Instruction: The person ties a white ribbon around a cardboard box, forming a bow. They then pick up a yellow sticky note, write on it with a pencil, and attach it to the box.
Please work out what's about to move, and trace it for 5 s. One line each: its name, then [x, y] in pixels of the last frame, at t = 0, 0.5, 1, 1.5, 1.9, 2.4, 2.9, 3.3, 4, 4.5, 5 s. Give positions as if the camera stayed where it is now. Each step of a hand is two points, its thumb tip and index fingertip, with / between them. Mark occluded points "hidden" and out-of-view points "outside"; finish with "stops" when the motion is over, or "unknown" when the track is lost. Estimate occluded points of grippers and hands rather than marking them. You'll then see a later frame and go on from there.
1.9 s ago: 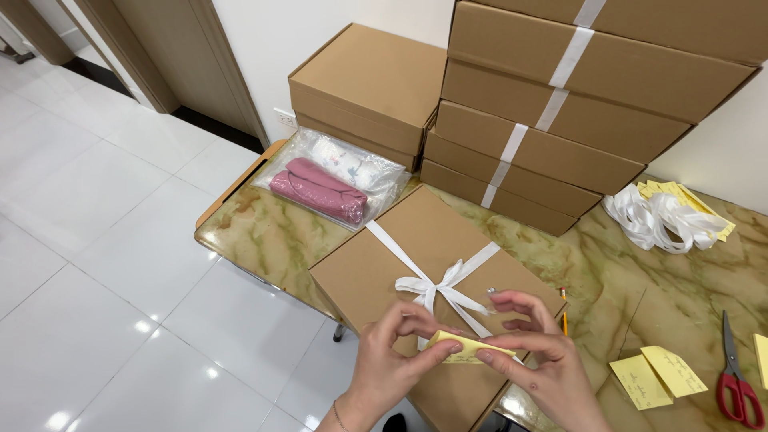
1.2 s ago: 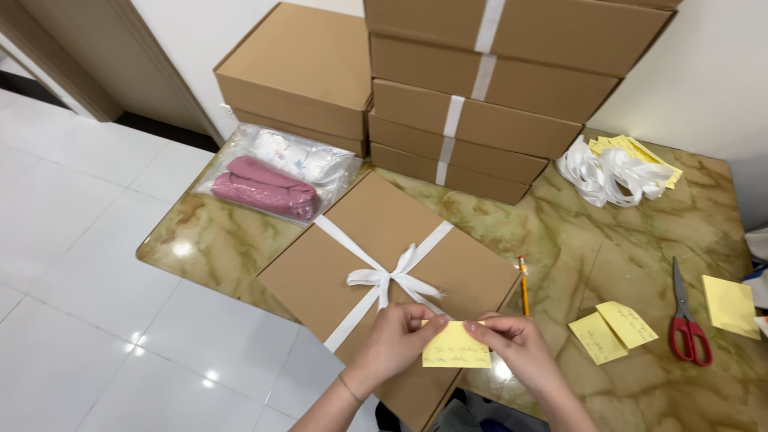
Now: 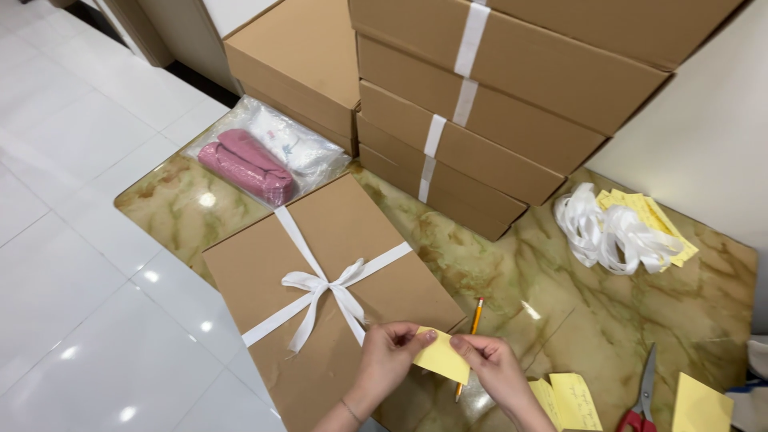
yellow sticky note: [443, 355] [428, 321] [374, 288] [342, 285] [394, 299] [402, 294] [395, 294] stops
yellow-orange pencil with pink eraser: [472, 336] [470, 350] [490, 335] [503, 261] [472, 282] [471, 290] [462, 299] [457, 312] [456, 321] stops
left hand: [435, 333]/[399, 353] [414, 297]/[421, 299] [367, 270]/[360, 271] [316, 282]/[323, 289] [374, 297]/[379, 305] [383, 302]/[377, 294] [384, 310]/[377, 298] [390, 310]/[373, 301] [387, 318]/[368, 290] stops
right hand: [452, 340]/[438, 339] [459, 349]/[470, 371] [489, 335]/[485, 345] [488, 258]/[489, 268] [435, 271]/[444, 276] [435, 287]/[429, 282] [417, 289]/[417, 286] [406, 292]/[415, 296] [401, 298]/[412, 306] stops

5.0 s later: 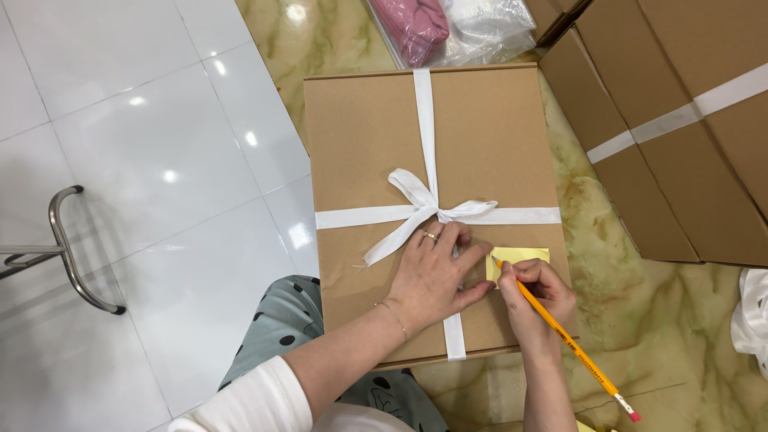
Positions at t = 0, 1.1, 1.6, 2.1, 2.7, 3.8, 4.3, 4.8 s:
yellow-orange pencil with pink eraser: [564, 336] [566, 341] [566, 342] [581, 341] [594, 336] stops
right hand: [507, 268]/[520, 290] [514, 271]/[525, 289] [515, 271]/[525, 288] [529, 267]/[536, 286] [530, 270]/[546, 291] [536, 273]/[551, 296] stops

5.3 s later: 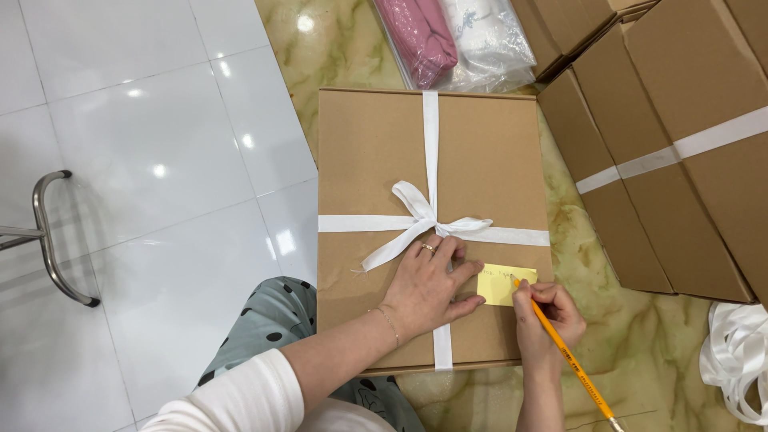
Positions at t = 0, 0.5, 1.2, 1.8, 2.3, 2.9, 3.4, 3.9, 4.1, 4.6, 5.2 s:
yellow-orange pencil with pink eraser: [569, 358] [571, 358] [570, 355] [585, 354] [583, 355] [586, 357] [584, 358] [588, 361] [587, 363] [582, 355] [581, 351]
right hand: [525, 286]/[533, 307] [528, 287]/[535, 308] [527, 284]/[535, 306] [537, 285]/[547, 307] [539, 285]/[547, 308] [541, 295]/[553, 314] [543, 292]/[551, 310] [546, 295]/[553, 312] [543, 294]/[552, 313] [525, 276]/[531, 306] [522, 278]/[525, 312]

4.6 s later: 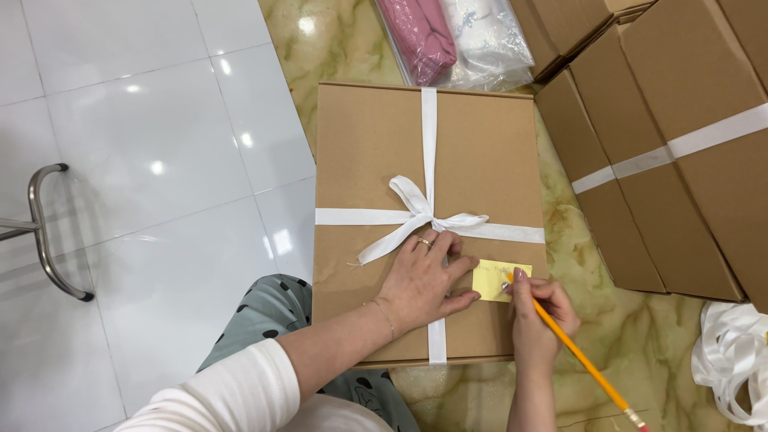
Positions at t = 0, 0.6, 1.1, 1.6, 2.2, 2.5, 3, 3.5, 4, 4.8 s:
yellow-orange pencil with pink eraser: [575, 352] [573, 348] [581, 351] [578, 352] [579, 353] [580, 351] [595, 357] [559, 354] [558, 355] [569, 362]
right hand: [520, 273]/[526, 303] [516, 275]/[519, 309] [523, 281]/[530, 315] [524, 279]/[529, 314] [528, 277]/[528, 313] [527, 277]/[526, 312] [541, 280]/[542, 319] [499, 283]/[508, 317] [500, 282]/[509, 317] [513, 287]/[511, 320]

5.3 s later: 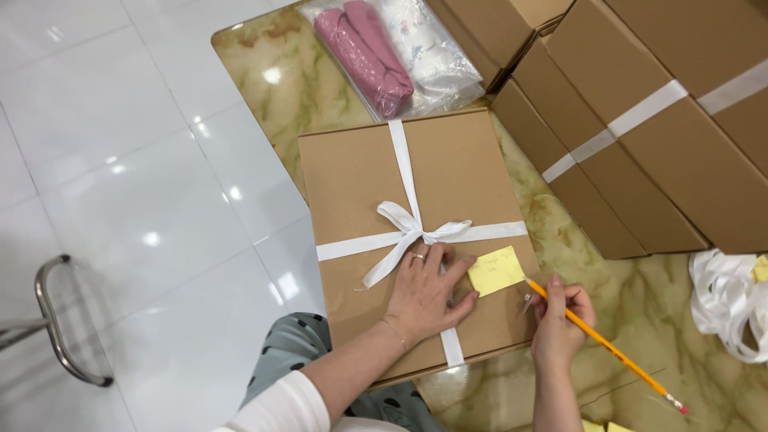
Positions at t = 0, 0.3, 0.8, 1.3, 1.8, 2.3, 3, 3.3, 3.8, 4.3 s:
yellow-orange pencil with pink eraser: [605, 343] [592, 343] [577, 322] [575, 323] [577, 323] [578, 324] [581, 327] [581, 329] [588, 328] [591, 313]
right hand: [558, 277]/[555, 306] [537, 276]/[550, 281] [507, 272]/[525, 302] [506, 274]/[523, 304] [507, 273]/[521, 304] [511, 273]/[529, 304] [516, 272]/[528, 304] [516, 273]/[529, 304] [522, 273]/[533, 305] [523, 265]/[539, 297]

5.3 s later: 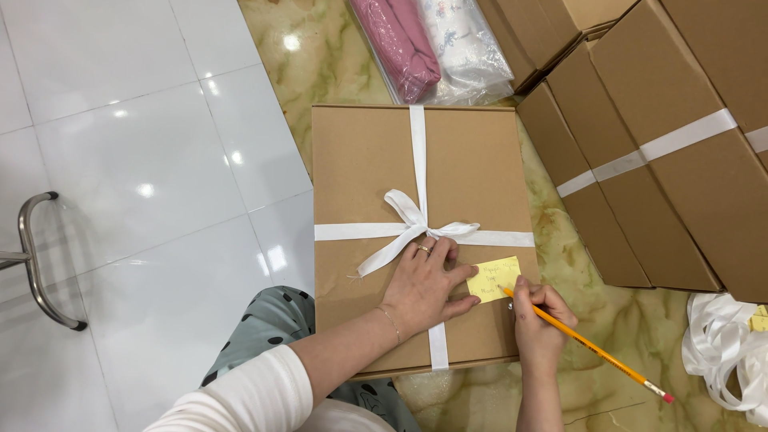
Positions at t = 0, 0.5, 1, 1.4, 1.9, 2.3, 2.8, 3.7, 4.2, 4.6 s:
right hand: [523, 280]/[535, 316] [527, 283]/[538, 317] [528, 283]/[537, 318] [532, 281]/[537, 317] [536, 286]/[542, 320] [537, 295]/[546, 325] [529, 282]/[537, 317] [539, 280]/[544, 315] stops

